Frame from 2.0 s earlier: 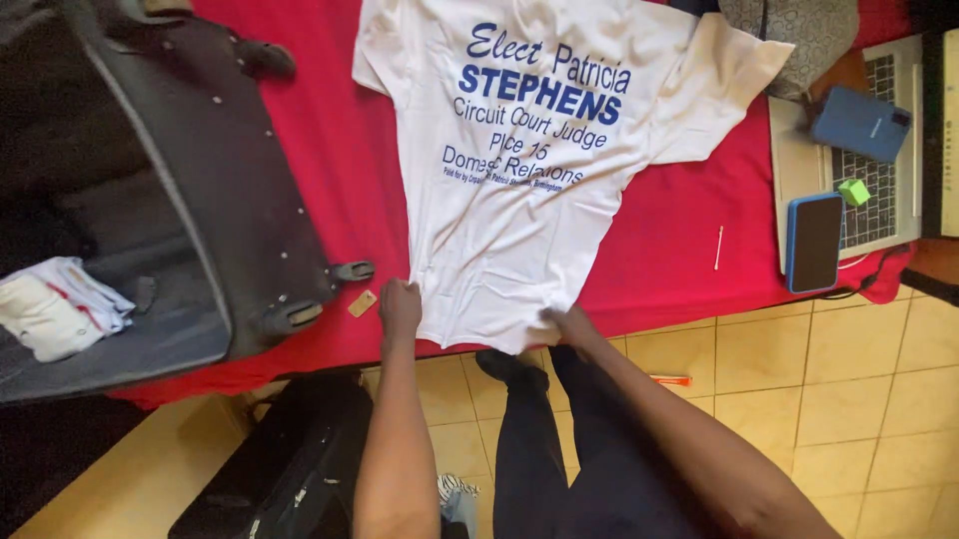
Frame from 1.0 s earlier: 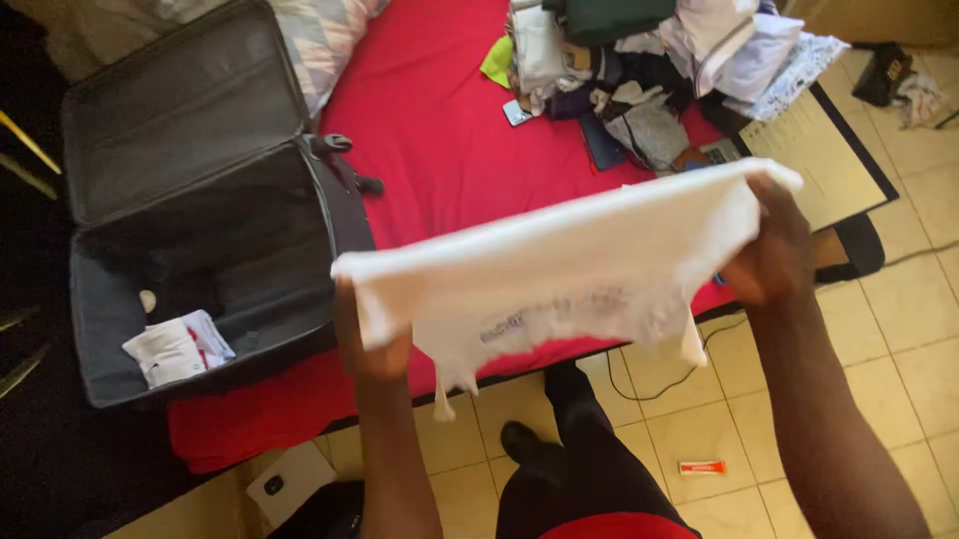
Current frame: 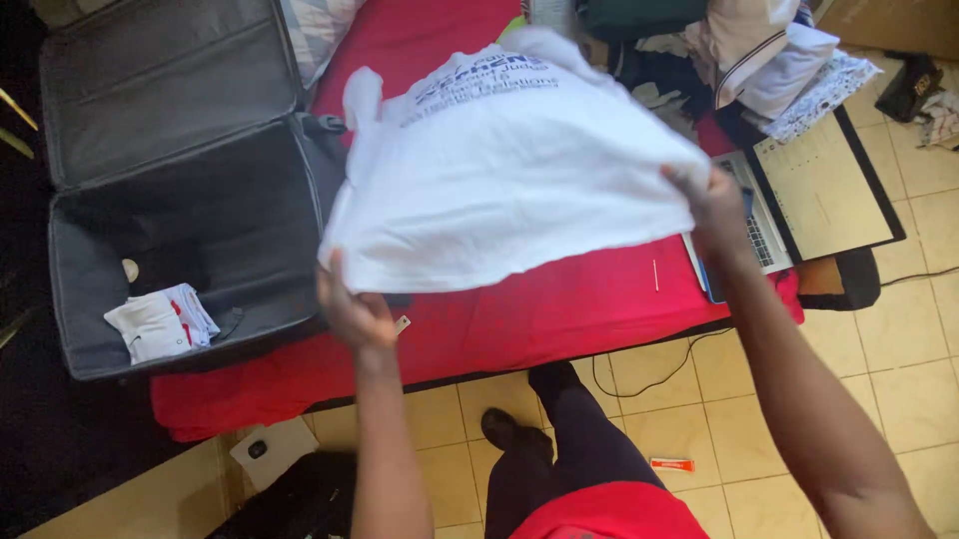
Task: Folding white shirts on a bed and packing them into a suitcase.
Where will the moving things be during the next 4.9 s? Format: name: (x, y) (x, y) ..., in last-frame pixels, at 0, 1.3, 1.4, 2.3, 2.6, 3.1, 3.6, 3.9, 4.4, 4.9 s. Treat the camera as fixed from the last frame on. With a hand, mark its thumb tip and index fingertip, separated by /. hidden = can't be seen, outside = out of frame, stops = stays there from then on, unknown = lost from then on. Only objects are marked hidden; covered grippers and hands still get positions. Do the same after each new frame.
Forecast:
white T-shirt with blue lettering: (502, 157) (528, 248) (528, 248) (557, 229) (552, 233) (531, 241) (517, 241) (517, 241) (527, 237) (518, 227)
left hand: (356, 271)/(341, 254) (528, 265)/(528, 271) (540, 220)/(535, 223) (650, 94)/(646, 95) (640, 92)/(639, 96) (563, 141)/(546, 113) (492, 200)/(481, 194) (393, 227)/(386, 226) (428, 172)/(416, 184) (426, 174)/(429, 185)
right hand: (669, 170)/(663, 170) (636, 236)/(628, 240) (635, 213)/(628, 216) (648, 167)/(649, 169) (635, 181)/(641, 179) (601, 190)/(594, 174) (596, 192)/(591, 191) (536, 216)/(531, 220) (451, 192)/(444, 193) (445, 182)/(437, 183)

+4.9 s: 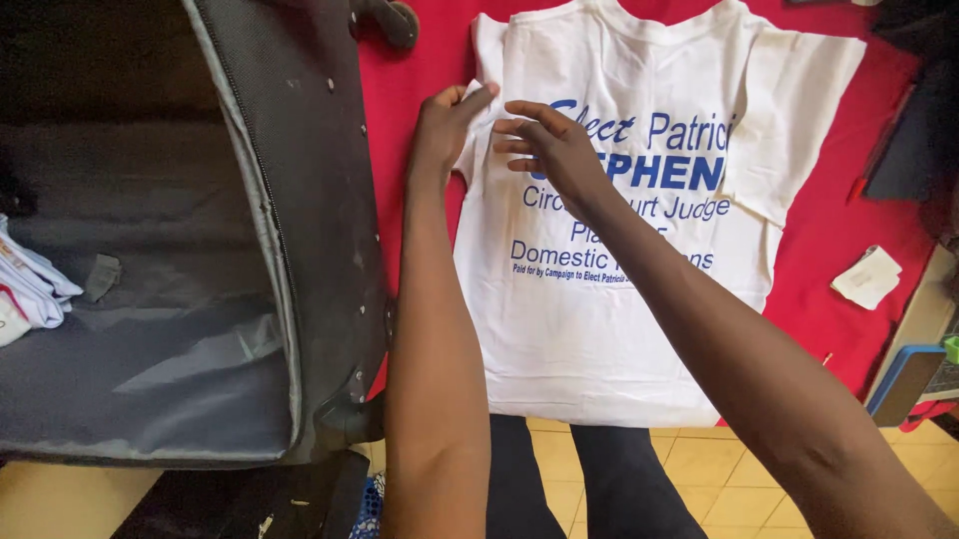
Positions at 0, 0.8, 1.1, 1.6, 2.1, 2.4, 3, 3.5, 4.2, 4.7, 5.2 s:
white T-shirt with blue lettering: (617, 225) (627, 213) (618, 208) (618, 244) (617, 252) (650, 246) (623, 247) (610, 247) (596, 230) (611, 204) (613, 172)
left hand: (488, 82)/(487, 98) (454, 121)/(449, 86) (514, 139)/(491, 100) (579, 170)/(583, 162) (737, 139)/(701, 137) (725, 149)/(705, 144) (487, 33)/(443, 4) (450, 61)/(440, 40) (515, 7)/outside (607, 151)/(576, 92) (620, 262)/(607, 202)
right hand: (524, 119)/(506, 108) (516, 74)/(484, 71) (569, 28)/(506, 53) (684, 186)/(680, 175) (738, 229)/(754, 211) (767, 228)/(782, 209) (862, 109)/(846, 121) (856, 99)/(853, 102) (717, 28)/(714, 58) (712, 157)/(757, 105) (682, 232)/(726, 177)

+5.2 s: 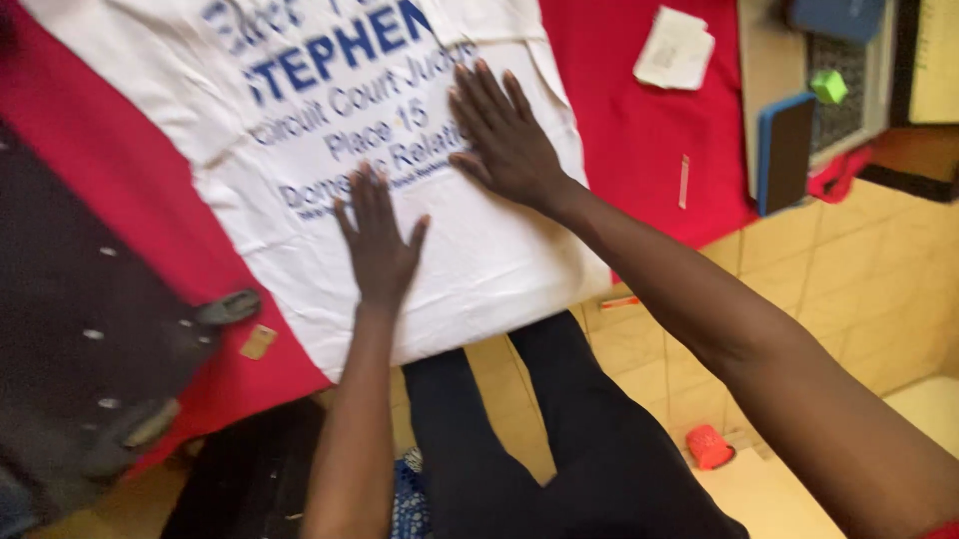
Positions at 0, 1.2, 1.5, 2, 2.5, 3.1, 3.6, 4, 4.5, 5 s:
white T-shirt with blue lettering: (382, 135) (451, 178) (418, 166) (342, 137) (373, 156) (343, 122) (301, 135) (280, 136) (356, 171) (366, 167)
left hand: (427, 211)/(374, 169) (404, 375)/(385, 367) (378, 351)/(357, 351) (341, 334)/(341, 332) (148, 90)/(142, 98) (49, 26)/(55, 42) (63, 14)/(58, 24) (106, 136)/(116, 134) (312, 347)/(298, 339) (359, 339)/(349, 338)
right hand: (449, 158)/(453, 88) (645, 251)/(670, 232) (626, 249)/(644, 239) (463, 353)/(468, 340) (302, 342)/(312, 324) (278, 339)/(292, 330) (295, 330)/(312, 325) (290, 321)/(313, 318) (306, 310)/(330, 307) (324, 305)/(341, 296)

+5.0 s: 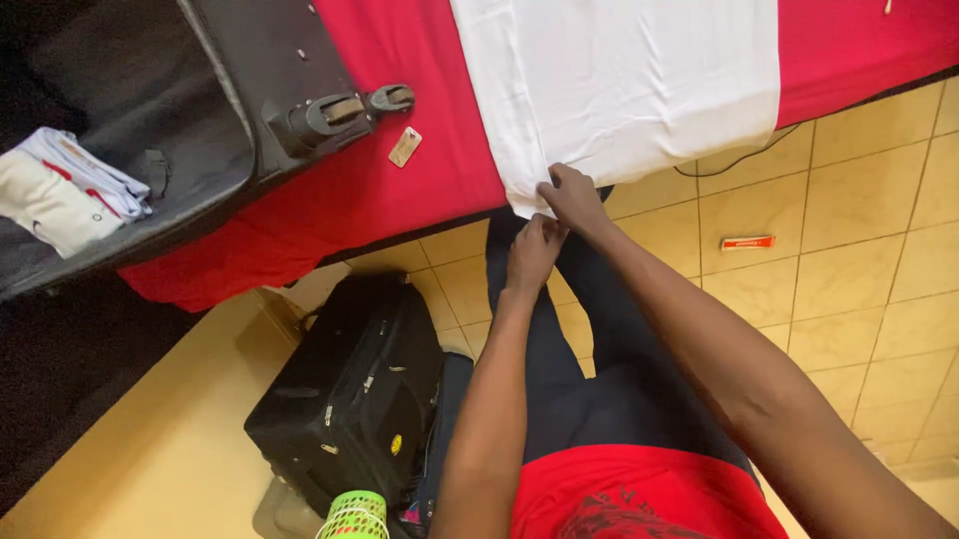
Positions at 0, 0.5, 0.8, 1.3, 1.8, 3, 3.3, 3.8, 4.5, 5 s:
white T-shirt with blue lettering: (622, 52) (620, 40) (626, 58) (626, 52) (626, 56) (604, 17) (588, 20) (611, 18) outside outside
left hand: (563, 225)/(548, 226) (530, 224)/(524, 202) (527, 218)/(524, 209) (516, 206)/(517, 203) (530, 197)/(534, 195) (529, 232)/(536, 231) (516, 197)/(523, 194) outside outside outside
right hand: (540, 185)/(551, 184) (550, 200)/(555, 201) (549, 197)/(554, 199) (550, 184)/(561, 186) (552, 185)/(564, 189) (583, 241)/(586, 248) (652, 197)/(650, 199) (778, 108)/(792, 94) (785, 124)/(785, 90) (743, 132)/(741, 105)

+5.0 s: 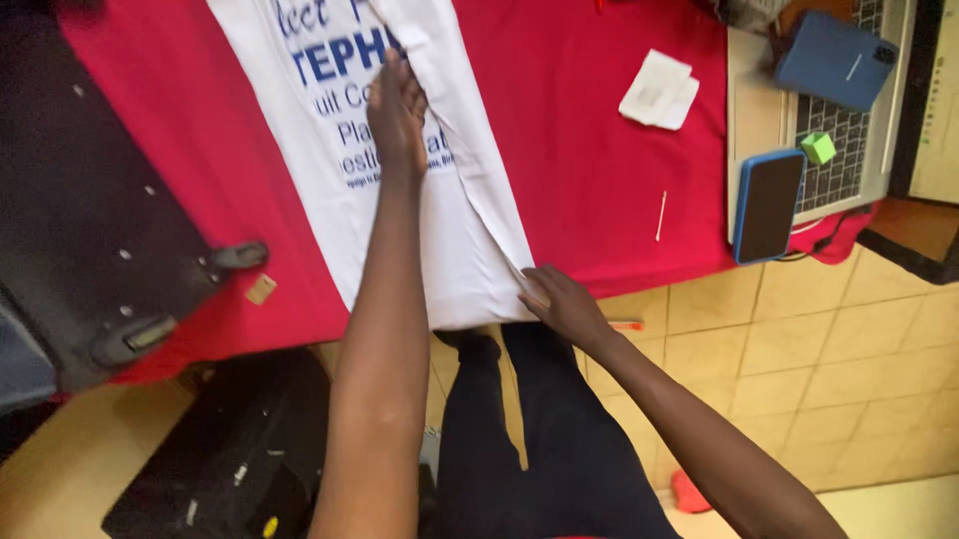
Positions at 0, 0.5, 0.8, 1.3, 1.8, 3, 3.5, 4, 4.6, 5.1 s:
white T-shirt with blue lettering: (397, 135) (410, 140) (419, 159) (432, 158) (411, 169) (403, 170) (411, 162) (433, 170) (407, 232) (421, 244)
left hand: (390, 75)/(405, 79) (513, 214)/(519, 210) (524, 271)/(527, 259) (519, 299)/(518, 292) (443, 201)/(450, 196) (411, 70)/(421, 56) (512, 231)/(511, 218) (542, 316)/(538, 315) (487, 396)/(484, 387) (439, 455)/(438, 445)
right hand: (524, 302)/(530, 272) (539, 320)/(546, 296) (517, 343)/(518, 322) (515, 351)/(515, 336) (497, 326)/(511, 320) (503, 330)/(516, 330) (502, 336)/(510, 327) (559, 328)/(561, 328) (542, 362)/(554, 351) (539, 376)/(540, 368)

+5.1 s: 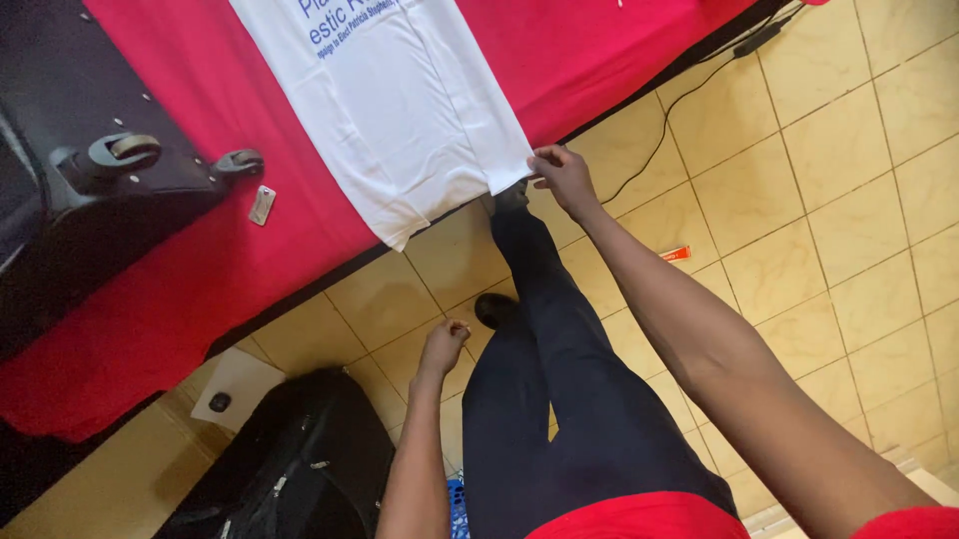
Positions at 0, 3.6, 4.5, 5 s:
white T-shirt with blue lettering: (382, 67) outside outside outside
left hand: (466, 326)/(463, 325) (501, 156)/(497, 168) unknown
right hand: (529, 160)/(529, 161) outside (345, 71)/(365, 83) (362, 77)/(379, 97)

